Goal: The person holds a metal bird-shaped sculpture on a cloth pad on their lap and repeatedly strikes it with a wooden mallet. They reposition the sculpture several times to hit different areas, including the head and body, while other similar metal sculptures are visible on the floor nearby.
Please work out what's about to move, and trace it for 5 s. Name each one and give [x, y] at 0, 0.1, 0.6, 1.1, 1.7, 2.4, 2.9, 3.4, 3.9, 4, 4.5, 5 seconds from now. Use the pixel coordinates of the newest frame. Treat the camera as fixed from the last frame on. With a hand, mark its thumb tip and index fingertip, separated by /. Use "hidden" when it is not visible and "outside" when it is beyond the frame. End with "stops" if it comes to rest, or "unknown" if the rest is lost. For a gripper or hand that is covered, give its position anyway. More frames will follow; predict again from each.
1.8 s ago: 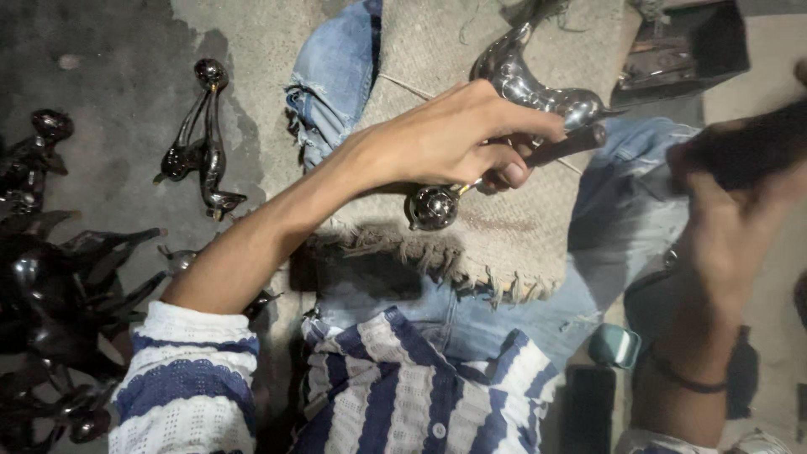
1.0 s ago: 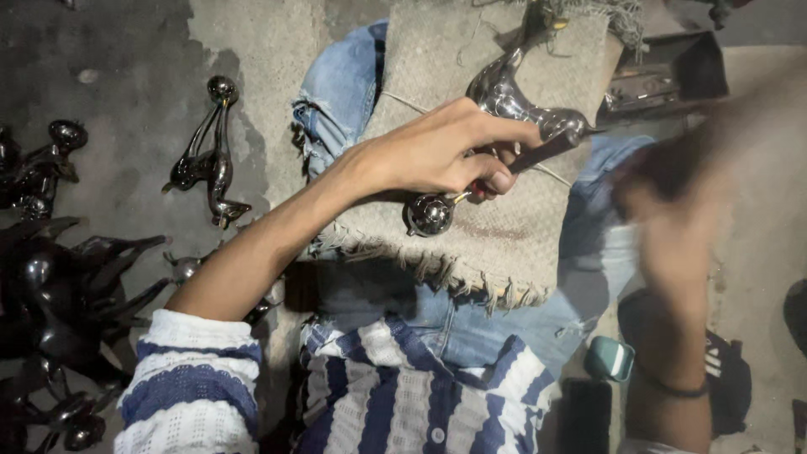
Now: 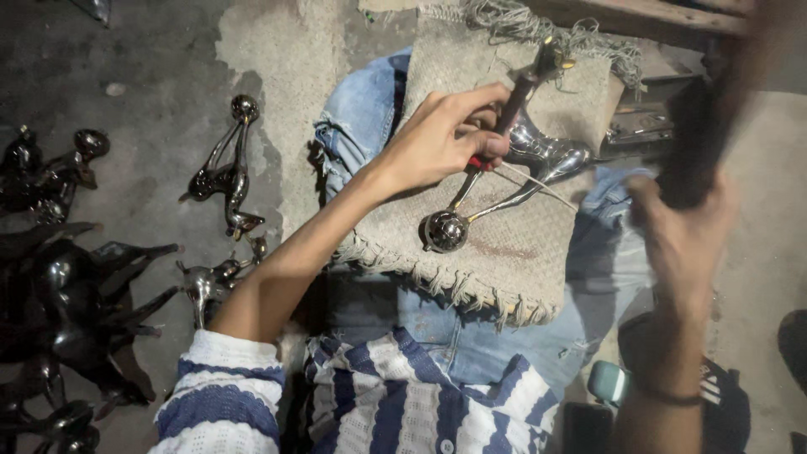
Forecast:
wooden mallet stick: [712, 113] [672, 93] [568, 71] [702, 20] [623, 90] [669, 39] [616, 97] [575, 103] [560, 110] [633, 64] [574, 87] [574, 90]
metal chisel with red band: [504, 121] [506, 119] [500, 126] [494, 126] [505, 134] [498, 135] [501, 142] [499, 145] [494, 156] [497, 149] [487, 150] [483, 158]
left hand: [488, 136]/[517, 112] [492, 139]/[518, 111] [491, 138]/[513, 107] [483, 139]/[504, 107] [485, 151]/[508, 120] [481, 152]/[504, 122] [485, 159]/[509, 128] [485, 160]/[504, 136] [483, 166]/[503, 138] [480, 162]/[501, 136] [475, 167]/[494, 137] [476, 171]/[493, 140]
right hand: [647, 177]/[669, 170] [667, 154]/[687, 130] [599, 122]/[611, 56] [601, 95]/[602, 38] [595, 129]/[627, 49] [625, 126]/[649, 46] [617, 159]/[618, 95] [603, 160]/[597, 92] [593, 162]/[597, 105] [593, 137]/[622, 68] [591, 132]/[594, 56] [592, 138]/[581, 64]

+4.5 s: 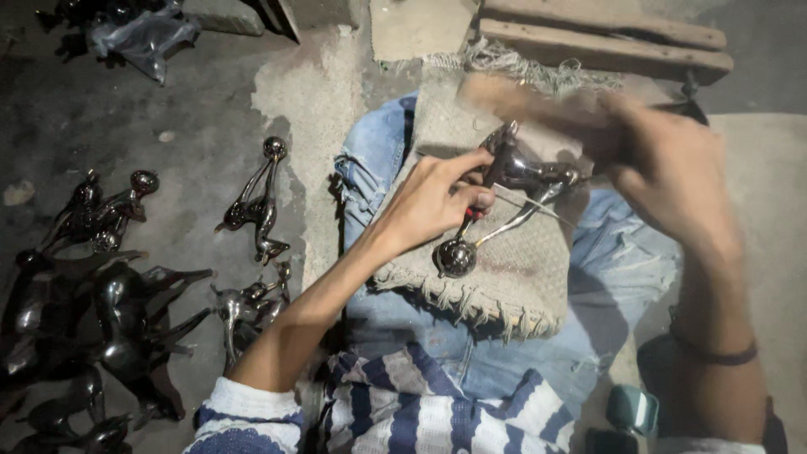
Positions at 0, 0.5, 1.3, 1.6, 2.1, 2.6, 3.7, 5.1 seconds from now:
shiny metal deer sculpture: [530, 174] [530, 174] [530, 174] [530, 174] [530, 174] [530, 174] [552, 199] [550, 224]
wooden mallet stick: [549, 116] [545, 118] [589, 86] [580, 112] [659, 221] [538, 349] [538, 349] hidden
metal chisel with red band: [490, 177] [488, 183] [488, 185] [485, 189] [412, 232] [424, 276] [420, 272] hidden
left hand: [481, 192]/[496, 164] [481, 196]/[496, 167] [479, 195]/[496, 176] [477, 198]/[492, 178] [431, 246]/[433, 244] [444, 293]/[445, 286] [404, 290]/[426, 235] [527, 357]/[554, 353]
right hand: [586, 157]/[581, 90] [586, 161]/[568, 98] [579, 136]/[581, 67] [606, 160]/[600, 117] [613, 269]/[662, 250] [599, 191]/[608, 164] [562, 98]/[576, 96] [528, 299]/[543, 268]

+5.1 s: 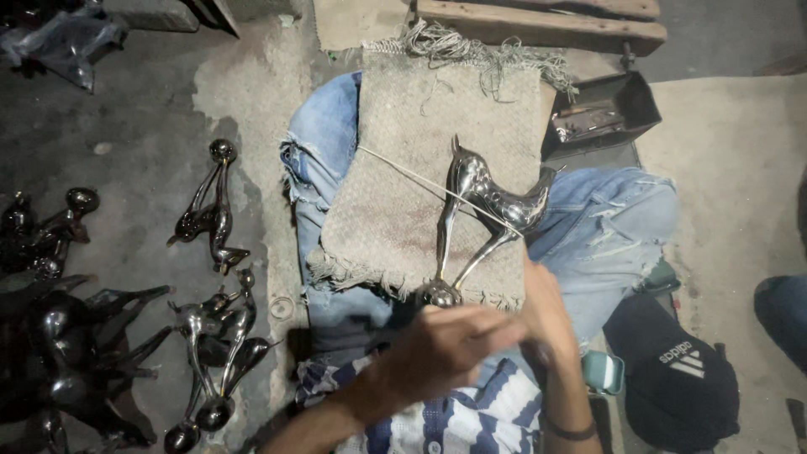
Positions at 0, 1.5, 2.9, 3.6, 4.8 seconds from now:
wooden mallet stick: hidden [660, 179] [710, 161] [588, 207] [590, 186]
metal chisel with red band: hidden [505, 202] [514, 211] [505, 219] [500, 219]
left hand: [498, 339]/[522, 331] [493, 216]/[512, 207] [496, 235]/[514, 214] [495, 235]/[523, 210] [482, 236]/[503, 218]
right hand: [500, 280]/[511, 248] [613, 217]/[626, 174] [621, 198]/[660, 145] [609, 241]/[602, 179] [586, 223]/[591, 165]

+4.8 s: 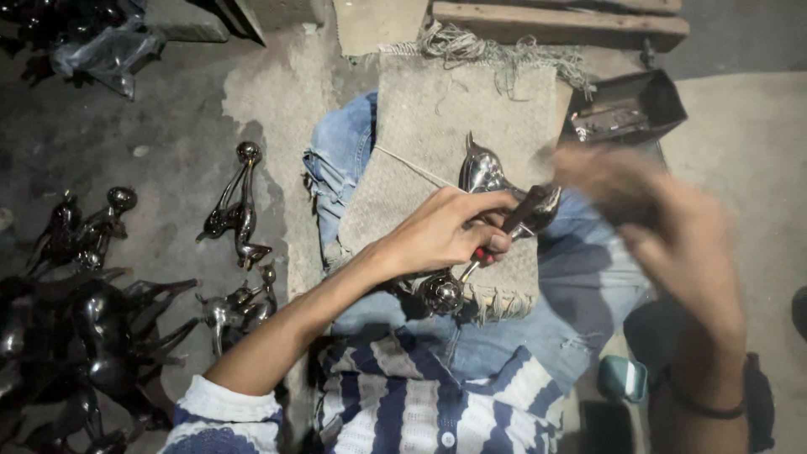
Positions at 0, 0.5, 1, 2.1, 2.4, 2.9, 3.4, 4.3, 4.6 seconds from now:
wooden mallet stick: [605, 183] [566, 190] [563, 195] [567, 206] [561, 200] [590, 241] [667, 204] [624, 53] [511, 136]
metal chisel with red band: [514, 218] [512, 226] [509, 233] [506, 238] [503, 238] [471, 207] [468, 178] [476, 180] [468, 187]
left hand: [496, 235]/[518, 217] [496, 241]/[516, 219] [499, 247]/[521, 223] [492, 251]/[515, 227] [488, 251]/[510, 226] [480, 223]/[488, 209] [471, 196]/[477, 184] [467, 196]/[484, 178] [464, 197]/[478, 172]
right hand: [604, 223]/[609, 164] [595, 224]/[588, 168] [618, 222]/[612, 174] [616, 222]/[613, 188] [610, 216]/[600, 186] [616, 277]/[614, 209] [607, 233]/[626, 220] [578, 136]/[587, 90] [582, 175]/[539, 116]

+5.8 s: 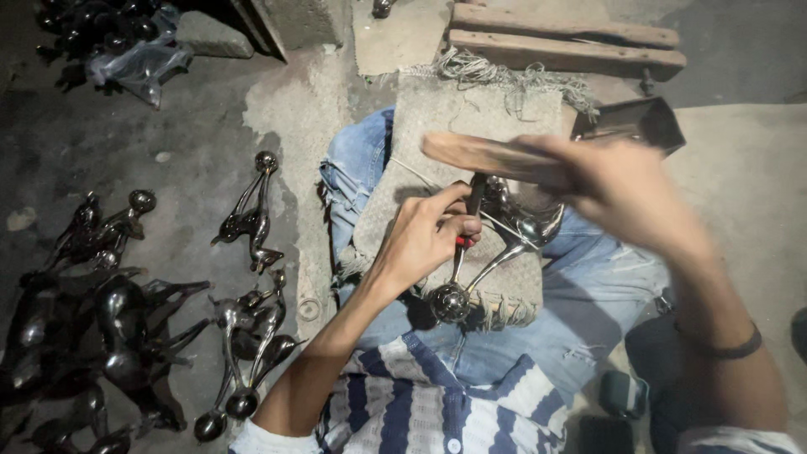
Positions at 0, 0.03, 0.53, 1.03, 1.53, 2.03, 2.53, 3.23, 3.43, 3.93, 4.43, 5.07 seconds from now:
shiny metal deer sculpture: [512, 218] [512, 218] [512, 218] [512, 218] [512, 218] [512, 218] [512, 218] [512, 218] [512, 218] [512, 218] [512, 218] [484, 216]
wooden mallet stick: [504, 160] [518, 154] [519, 168] [508, 171] [506, 179] [494, 181] [500, 188] [536, 147] [522, 187] [519, 221] [605, 240] [577, 274]
metal chisel with red band: [473, 206] [473, 201] [476, 211] [476, 214] [476, 221] [467, 226] [470, 230] [467, 232] [472, 239] [456, 240] [374, 271] [443, 331]
left hand: [466, 216]/[480, 192] [467, 215]/[480, 191] [477, 220]/[486, 197] [465, 225]/[477, 200] [463, 228]/[479, 205] [455, 233]/[467, 215] [458, 237]/[472, 218] [455, 244]/[471, 231] [458, 245]/[473, 227] [444, 248]/[458, 234] [390, 274]/[391, 267] [477, 338]/[454, 321]
right hand: [552, 198]/[527, 134] [552, 198]/[524, 131] [577, 208]/[554, 158] [577, 214]/[542, 154] [566, 229]/[549, 169] [586, 211]/[538, 162] [583, 226]/[534, 164] [573, 199]/[551, 124] [564, 215]/[528, 156] [565, 266]/[538, 196] [575, 278]/[618, 255] [613, 199]/[612, 182]

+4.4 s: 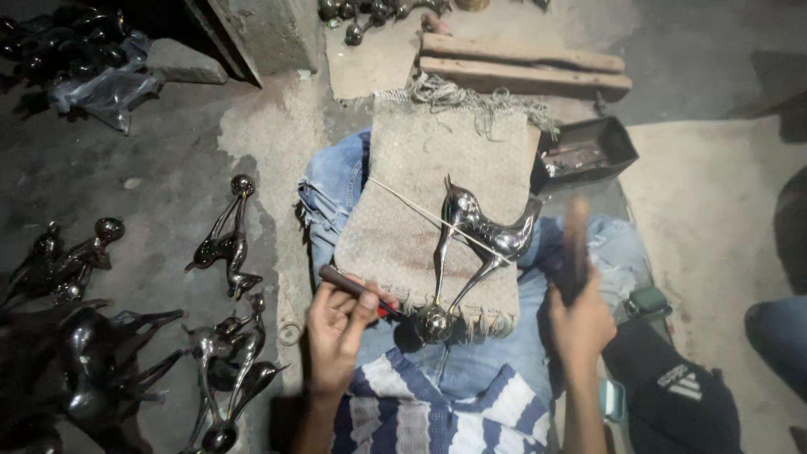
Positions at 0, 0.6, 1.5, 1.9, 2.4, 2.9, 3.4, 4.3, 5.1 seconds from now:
shiny metal deer sculpture: [484, 231] [471, 229] [481, 234] [491, 234] [484, 242] [436, 236] [448, 226] [470, 231] [465, 236]
wooden mallet stick: [575, 250] [552, 283] [511, 342] stops
metal chisel with red band: [356, 290] [427, 348] [449, 367] [436, 363] [405, 338] [369, 346] [359, 335] [391, 345] [390, 347]
white cord: [438, 221] [438, 221] [438, 221] [438, 221] [438, 221] [438, 221] [438, 221] [438, 221] [423, 190]
left hand: [372, 293]/[372, 285] [460, 352]/[437, 337] [495, 367]/[484, 364] [476, 361]/[448, 344] [447, 354]/[430, 332] [401, 339]/[377, 314] [404, 352]/[378, 312] [446, 372]/[433, 337] [445, 367]/[414, 352]
right hand: [550, 288]/[588, 264] [580, 211]/[578, 195] [528, 229]/[524, 217] [597, 210]/[574, 205] [591, 200]/[573, 195] [522, 178]/[501, 189] [507, 190]/[510, 173] [496, 193]/[497, 171] [535, 193]/[548, 184]

